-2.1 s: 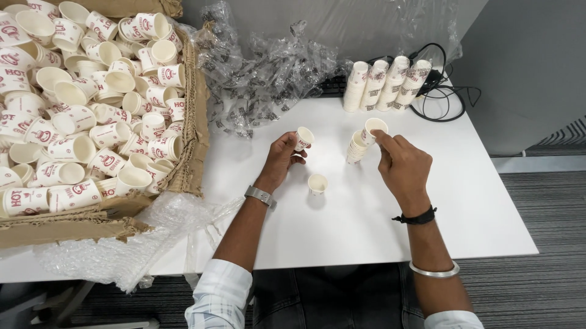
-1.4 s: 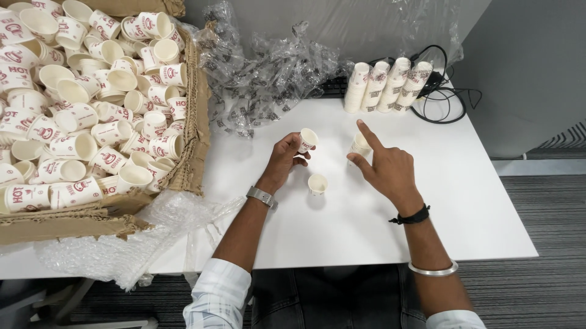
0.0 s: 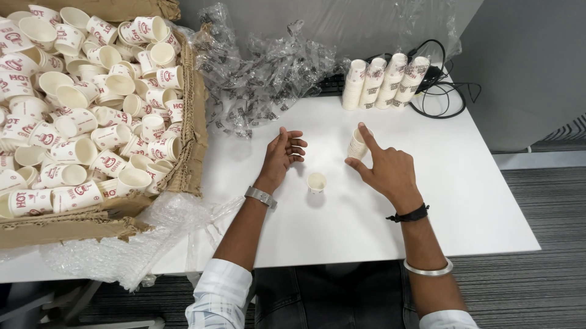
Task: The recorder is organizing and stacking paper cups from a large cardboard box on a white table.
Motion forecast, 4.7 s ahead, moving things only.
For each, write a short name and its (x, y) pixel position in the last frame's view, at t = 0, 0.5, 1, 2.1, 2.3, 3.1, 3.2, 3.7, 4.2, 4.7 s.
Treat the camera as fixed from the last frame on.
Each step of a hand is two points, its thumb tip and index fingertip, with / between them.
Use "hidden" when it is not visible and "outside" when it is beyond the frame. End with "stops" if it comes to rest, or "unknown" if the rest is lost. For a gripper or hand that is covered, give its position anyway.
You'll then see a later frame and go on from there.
white paper cup with red print: (316, 183) (315, 179) (348, 132) hidden hidden hidden hidden hidden hidden hidden
handful of paper cups: hidden hidden hidden hidden hidden (100, 135) (97, 126) (238, 116) (298, 158) (298, 159)
left hand: (282, 129)/(302, 136) (281, 129)/(300, 136) (282, 128)/(302, 136) (295, 139)/(303, 133) (297, 141)/(304, 142) (301, 134)/(318, 142) (301, 142)/(312, 138) (274, 131)/(299, 130) (287, 136)/(305, 144) (288, 137)/(293, 140)
right hand: (347, 161)/(363, 123) (325, 189)/(323, 183) (361, 146)/(355, 139) (260, 159)/(246, 130) (159, 146)/(138, 119) (122, 156)/(95, 136) (113, 147)/(89, 124) (234, 113)/(229, 106) (298, 173)/(296, 149) (304, 169)/(302, 161)

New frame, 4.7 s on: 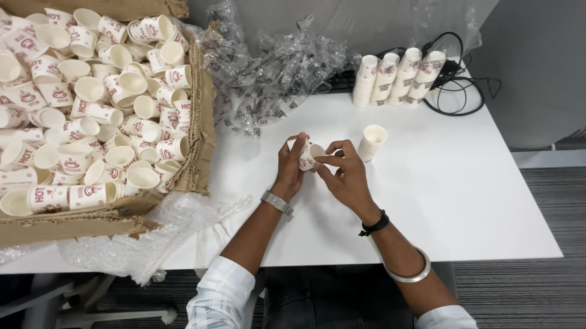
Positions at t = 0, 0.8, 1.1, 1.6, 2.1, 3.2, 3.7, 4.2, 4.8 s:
handful of paper cups: (309, 156) (308, 155) (313, 155) (314, 152) (334, 168) hidden hidden hidden hidden
left hand: (299, 134)/(305, 137) (303, 136)/(309, 138) (307, 136)/(317, 138) (322, 148)/(310, 144) (339, 175)/(340, 137) (304, 134)/(315, 131) (308, 136)/(326, 141) (317, 145)/(321, 144) outside
right hand: (315, 167)/(313, 159) (368, 144)/(365, 138) (321, 170)/(320, 165) (388, 151)/(377, 143) (342, 163)/(338, 158) (352, 149)/(368, 110) (176, 167)/(160, 138) (179, 168)/(128, 129) (181, 155)/(149, 133)

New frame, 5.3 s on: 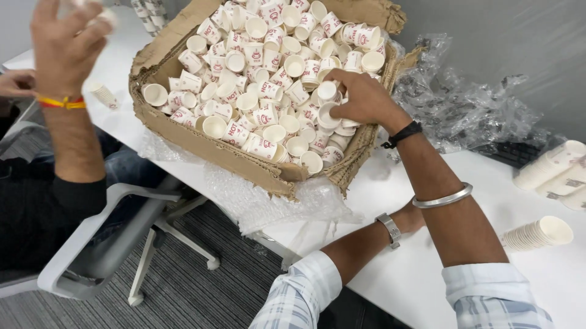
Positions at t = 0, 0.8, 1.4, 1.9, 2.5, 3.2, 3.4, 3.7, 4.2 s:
handful of paper cups: (330, 108) (456, 173) (434, 198) (433, 198) (441, 206) (451, 210) (448, 209) (454, 215) (468, 207)
left hand: (450, 200)/(455, 202) (409, 162)/(446, 167) (416, 179)/(433, 186) (411, 179)/(440, 185) (442, 185)/(458, 202) (441, 185)/(453, 202) (442, 184)/(448, 204) (448, 184)/(456, 206) (458, 194)/(467, 195)
right hand: (335, 116)/(329, 85) (458, 174)/(479, 158) (464, 195)/(459, 182) (457, 193)/(462, 181) outside (474, 234)/(467, 218) (471, 232)/(459, 219) (475, 238)/(462, 224) (469, 226)/(476, 216)

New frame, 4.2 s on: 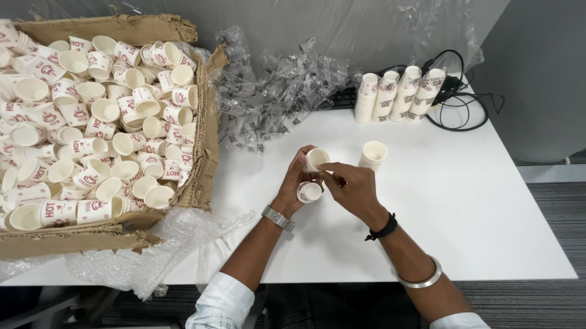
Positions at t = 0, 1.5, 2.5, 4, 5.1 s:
stack of nested paper cups: (371, 158) (371, 158) (371, 158) (371, 158) (367, 171)
white paper cup with red print: (309, 192) (309, 191) (309, 191) (314, 194) (289, 174)
left hand: (302, 155)/(316, 150) (305, 152)/(321, 152) (305, 153)/(322, 152) (313, 155)/(327, 154) (355, 193)/(344, 161)
right hand: (321, 176)/(321, 165) (383, 156)/(372, 155) (370, 150)/(366, 144) (381, 156)/(371, 148) (384, 155)/(362, 160)

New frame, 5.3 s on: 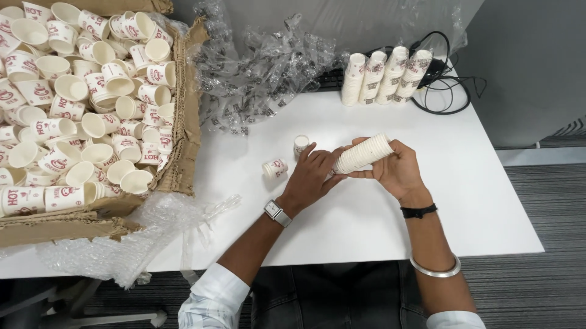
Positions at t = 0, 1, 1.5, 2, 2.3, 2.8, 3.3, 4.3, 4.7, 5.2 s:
stack of nested paper cups: (363, 154) (383, 135) (403, 128) (388, 138) (370, 143) (439, 135) (480, 192) (474, 223) (445, 217) (440, 209)
clear printed plastic sleeve: hidden hidden outside (368, 197) (363, 207) (373, 185) (388, 165) (405, 147) (406, 153) (407, 152)
left hand: (345, 179)/(340, 149) (264, 68)/(247, 41) (275, 16)/(277, 4) (352, 218)/(367, 210) (339, 230)/(355, 221) (353, 216)/(353, 205) (384, 172)/(380, 163) (402, 173)/(400, 174) (407, 176)/(407, 174) (404, 179)/(406, 175)
right hand: (385, 139)/(353, 142) (409, 128)/(377, 118) (427, 128)/(398, 111) (420, 137)/(386, 120) (391, 136)/(362, 130) (466, 143)/(435, 117) (510, 205)/(481, 175) (507, 244)/(473, 205) (479, 232)/(447, 198) (463, 215)/(439, 191)

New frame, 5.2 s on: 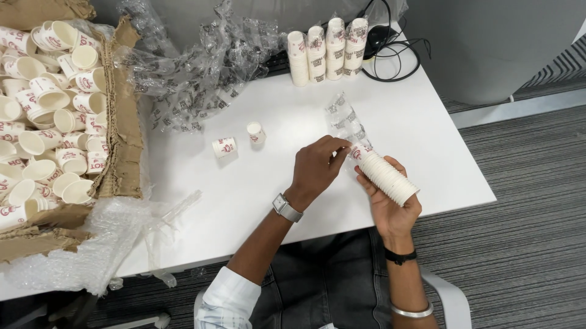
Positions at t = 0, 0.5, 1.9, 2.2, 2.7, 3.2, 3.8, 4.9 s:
stack of nested paper cups: (384, 175) (363, 177) (339, 163) (333, 162) (320, 157) (315, 159) (316, 130) (277, 64)
clear printed plastic sleeve: (347, 123) (323, 130) (344, 164) (336, 159) (319, 153) (315, 159) (316, 130) (277, 64)
left hand: (348, 151)/(350, 147) (349, 172)/(351, 167) (344, 198)/(329, 150) (341, 183)/(331, 157) (341, 179)/(326, 153) (326, 171)/(316, 158) (292, 135)/(295, 136) (296, 141)/(298, 154)
right hand: (406, 178)/(385, 158) (369, 191)/(370, 153) (351, 166)/(349, 148) (354, 135)/(351, 120) (318, 174)/(326, 148) (341, 169)/(325, 149) (306, 151)/(311, 129) (271, 91)/(290, 97)

